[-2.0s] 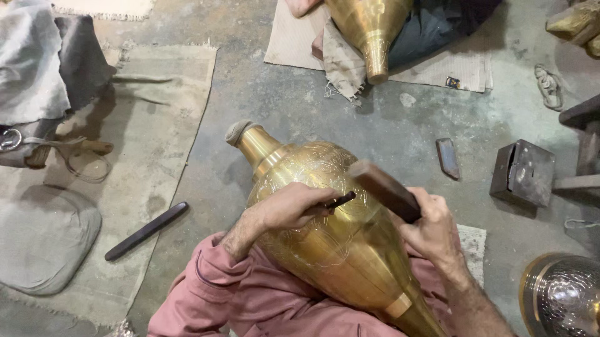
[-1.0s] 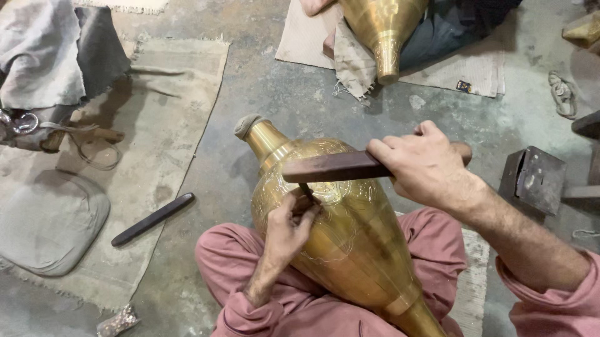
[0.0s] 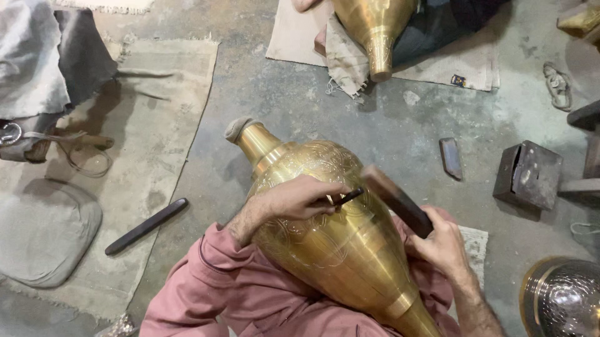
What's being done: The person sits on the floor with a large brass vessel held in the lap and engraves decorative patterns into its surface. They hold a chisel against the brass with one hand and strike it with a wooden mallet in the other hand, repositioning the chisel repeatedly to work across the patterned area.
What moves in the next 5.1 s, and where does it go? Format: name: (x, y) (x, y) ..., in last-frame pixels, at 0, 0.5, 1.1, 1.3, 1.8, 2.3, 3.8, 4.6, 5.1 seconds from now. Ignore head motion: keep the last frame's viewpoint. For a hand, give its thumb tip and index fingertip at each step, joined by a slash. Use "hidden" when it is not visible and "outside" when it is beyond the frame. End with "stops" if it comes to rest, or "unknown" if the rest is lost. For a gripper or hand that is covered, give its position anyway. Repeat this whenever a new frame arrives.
small dark metal chisel: (346, 198) (345, 199) (318, 186) (304, 192) (307, 195) (315, 189) (299, 199) (318, 191) (340, 194)
flat wooden mallet with a worn tip: (399, 202) (382, 187) (375, 142) (336, 150) (324, 169) (341, 157) (368, 177) (350, 163) (412, 185)
left hand: (334, 211)/(352, 195) (331, 211)/(351, 190) (319, 204)/(317, 180) (312, 209)/(302, 190) (311, 209)/(305, 191) (316, 208)/(312, 183) (312, 209)/(301, 200) (318, 208)/(317, 186) (330, 210)/(343, 190)
right hand: (409, 231)/(416, 210) (396, 207)/(401, 190) (388, 179)/(397, 163) (378, 160)/(377, 143) (376, 168)/(361, 154) (385, 171)/(380, 152) (411, 190)/(406, 173) (396, 171)/(388, 155) (398, 218)/(407, 196)

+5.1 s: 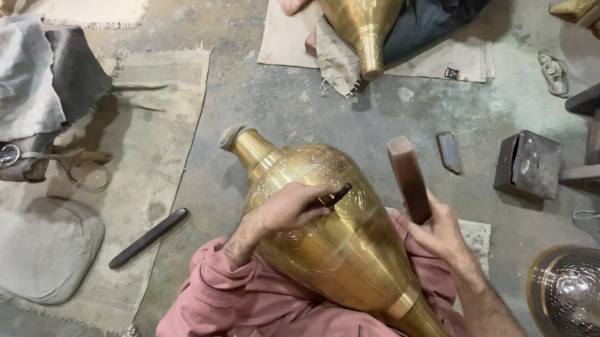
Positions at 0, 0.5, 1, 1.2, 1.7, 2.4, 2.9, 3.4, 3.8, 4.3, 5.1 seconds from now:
small dark metal chisel: (337, 196) (350, 221) (347, 243) (352, 233) (350, 219) (342, 204) (317, 197) (328, 204) (343, 233) (348, 223) (342, 222)
flat wooden mallet with a worn tip: (411, 182) (399, 235) (423, 291) (403, 244) (444, 226) (429, 204) (379, 203) (416, 177) (408, 242) (412, 225) (397, 234)
left hand: (328, 212)/(340, 191) (329, 228)/(352, 218) (326, 232)/(351, 238) (333, 230)/(353, 230) (328, 226)/(355, 214) (324, 216)/(345, 196) (317, 215)/(322, 192) (316, 219)/(329, 199) (323, 232)/(348, 228) (324, 228)/(343, 222) (323, 225)/(348, 220)
right hand: (398, 216)/(406, 194) (409, 252)/(414, 232) (407, 246)/(430, 245) (411, 242)/(421, 230) (409, 240)/(417, 237) (409, 232)/(418, 218) (416, 224)/(410, 207) (396, 201)/(406, 194) (409, 233)/(419, 223) (412, 246)/(422, 228) (408, 241)/(416, 229)

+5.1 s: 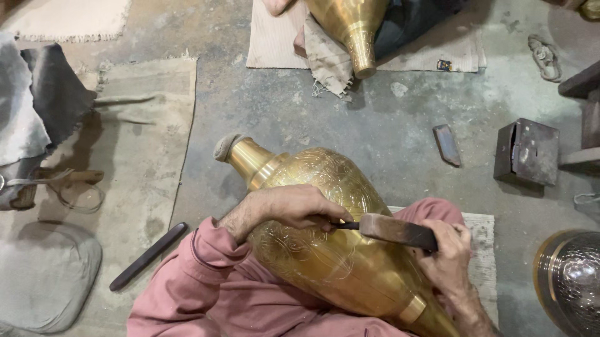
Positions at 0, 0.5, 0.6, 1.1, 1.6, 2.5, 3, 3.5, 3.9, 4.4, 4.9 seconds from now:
small dark metal chisel: (346, 226) (340, 212) (335, 206) (309, 200) (305, 206) (300, 209) (293, 225) (301, 216) (311, 210) (323, 210) (323, 208)
flat wooden mallet with a worn tip: (401, 232) (410, 213) (438, 191) (370, 174) (337, 173) (328, 159) (300, 163) (282, 184) (333, 173) (358, 179) (364, 176)
left hand: (327, 230)/(352, 223) (323, 224)/(342, 209) (322, 222)/(334, 204) (309, 219)/(305, 194) (311, 219)/(306, 207) (312, 221)/(301, 208) (310, 229)/(300, 220) (314, 229)/(304, 217) (319, 225)/(309, 206) (323, 227)/(321, 211) (322, 226)/(324, 205)
right hand: (413, 238)/(420, 226) (411, 229)/(417, 216) (407, 222)/(414, 213) (414, 179)/(403, 162) (388, 165)/(371, 150) (363, 180)/(357, 144) (349, 178)/(341, 155) (338, 175)/(322, 160) (368, 170)/(364, 159) (394, 183)/(386, 167) (398, 183)/(389, 166)

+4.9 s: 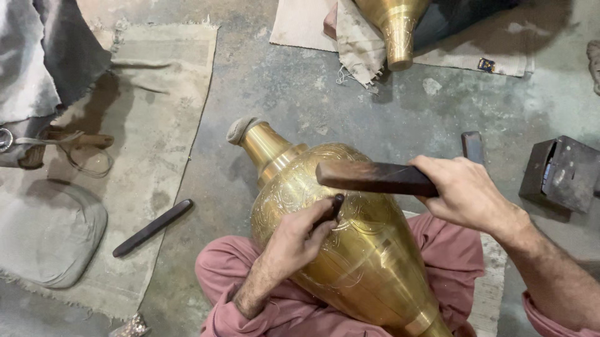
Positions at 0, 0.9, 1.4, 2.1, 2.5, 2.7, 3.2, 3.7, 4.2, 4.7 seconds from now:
small dark metal chisel: (335, 207) (340, 206) (308, 205) (343, 208) (360, 217) (362, 221) (347, 214) (317, 209) (315, 208) (327, 200)
flat wooden mallet with a worn tip: (382, 178) (454, 141) (393, 200) (399, 189) (472, 196) (462, 209) (408, 205) (385, 172) (351, 168) (406, 178)
left hand: (332, 225)/(336, 204) (334, 225)/(342, 200) (319, 223)/(314, 199) (336, 224)/(345, 197) (336, 230)/(360, 212) (333, 230)/(361, 215) (339, 228)/(354, 209) (321, 225)/(313, 200) (322, 226)/(315, 204) (330, 220)/(323, 194)
right hand: (418, 190)/(411, 171) (414, 189)/(417, 175) (411, 227)/(409, 197) (426, 205)/(424, 185) (431, 217)/(438, 205) (427, 224)/(432, 216) (438, 219)/(439, 202) (411, 174)/(400, 158) (392, 168)/(384, 156) (421, 183)/(416, 168)

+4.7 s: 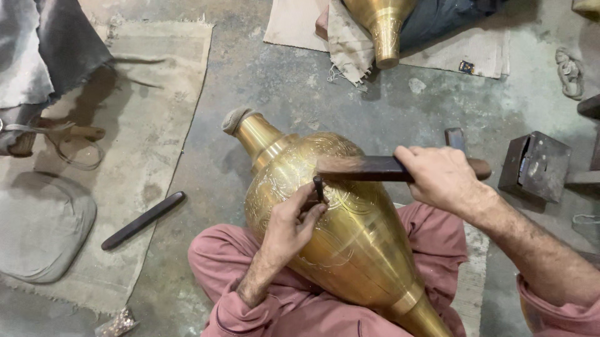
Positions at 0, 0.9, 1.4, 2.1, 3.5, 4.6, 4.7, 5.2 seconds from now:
small dark metal chisel: (319, 189) (309, 200) (316, 194) (352, 211) (322, 193) (341, 199) (342, 202) (308, 178)
flat wooden mallet with a worn tip: (394, 168) (367, 160) (357, 153) (404, 211) (390, 204) (396, 203) (394, 206) (401, 212)
left hand: (321, 208)/(315, 184) (317, 211)/(311, 200) (315, 213)/(315, 189) (324, 219)/(356, 208) (323, 209)/(322, 186) (332, 216)/(343, 193) (332, 218)/(343, 197) (313, 199)/(312, 170)
right hand: (407, 173)/(402, 159) (402, 160)/(376, 146) (398, 165)/(391, 147) (409, 224)/(418, 211) (412, 232)/(415, 210) (418, 228)/(417, 199) (416, 230)/(416, 202) (420, 235)/(417, 203)

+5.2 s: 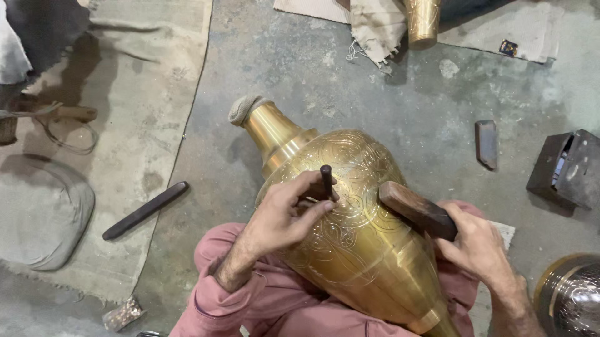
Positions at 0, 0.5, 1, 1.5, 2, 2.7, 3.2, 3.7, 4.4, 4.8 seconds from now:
small dark metal chisel: (327, 183) (356, 213) (356, 213) (362, 218) (378, 243) (274, 209) (299, 213) (298, 200) (306, 200) (351, 177)
flat wooden mallet with a worn tip: (420, 212) (423, 213) (436, 197) (430, 204) (478, 271) (446, 209) (435, 196) (436, 196) (453, 196) (445, 180)
left hand: (331, 207)/(332, 174) (350, 233)/(359, 208) (349, 231)/(360, 205) (349, 231)/(369, 210) (350, 232)/(381, 235) (289, 227)/(284, 205) (311, 231)/(306, 212) (310, 219)/(304, 197) (321, 219)/(315, 197) (355, 200)/(351, 172)
right hand: (439, 238)/(438, 204) (444, 241)/(443, 205) (446, 215)/(451, 188) (457, 215)/(456, 195) (440, 244)/(463, 232) (423, 229)/(433, 218) (415, 221)/(421, 212) (417, 220)/(423, 211) (433, 220)/(438, 213) (436, 213)/(444, 198)

